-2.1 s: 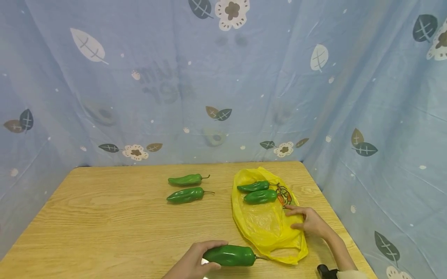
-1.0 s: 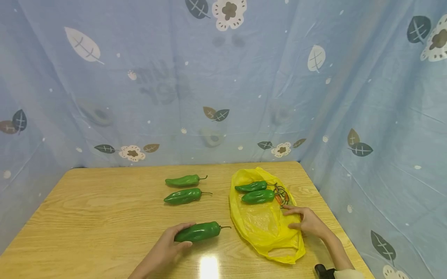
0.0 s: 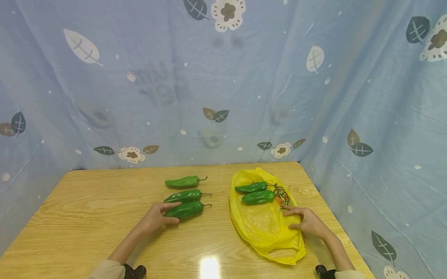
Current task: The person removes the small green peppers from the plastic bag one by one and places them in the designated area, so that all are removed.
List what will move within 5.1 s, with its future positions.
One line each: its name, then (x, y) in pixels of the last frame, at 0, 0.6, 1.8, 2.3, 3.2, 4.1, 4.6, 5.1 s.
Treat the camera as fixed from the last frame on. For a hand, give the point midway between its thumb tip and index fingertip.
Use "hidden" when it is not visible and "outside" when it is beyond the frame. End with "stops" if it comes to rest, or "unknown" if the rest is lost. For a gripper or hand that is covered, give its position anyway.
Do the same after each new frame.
left hand: (180, 214) (180, 212) (181, 207) (184, 226) (218, 246) (256, 233) (259, 220) (255, 199)

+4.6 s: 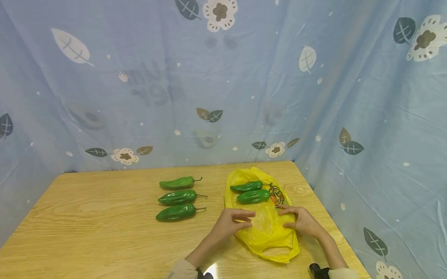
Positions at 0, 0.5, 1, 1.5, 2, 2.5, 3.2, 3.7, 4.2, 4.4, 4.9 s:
green pepper: (254, 197) (254, 197) (255, 196) (255, 198) (251, 186) (249, 191) (224, 201) (209, 214) (200, 237) (196, 245) (189, 258)
left hand: (254, 219) (249, 199) (250, 194) (250, 198) (246, 189) (242, 193) (217, 202) (201, 216) (192, 238) (189, 246) (181, 257)

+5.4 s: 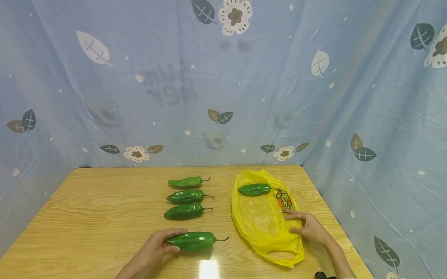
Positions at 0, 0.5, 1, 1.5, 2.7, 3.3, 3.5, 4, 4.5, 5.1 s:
green pepper: (192, 241) (190, 232) (188, 223) (186, 227) stops
left hand: (185, 243) (182, 234) (181, 227) (173, 224) (181, 238) (219, 231) (232, 231) (259, 231) (274, 223) (267, 191)

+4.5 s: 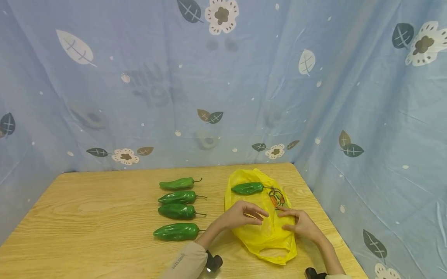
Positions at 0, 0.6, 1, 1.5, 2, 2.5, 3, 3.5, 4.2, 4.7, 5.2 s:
green pepper: (248, 188) (248, 188) (250, 188) (249, 188) (250, 188) (252, 175) (239, 186) (224, 208) (201, 265) (190, 269) (183, 255)
left hand: (266, 221) (259, 189) (250, 187) (245, 189) (246, 189) (247, 177) (233, 188) (217, 211) (195, 262) (183, 269) (176, 256)

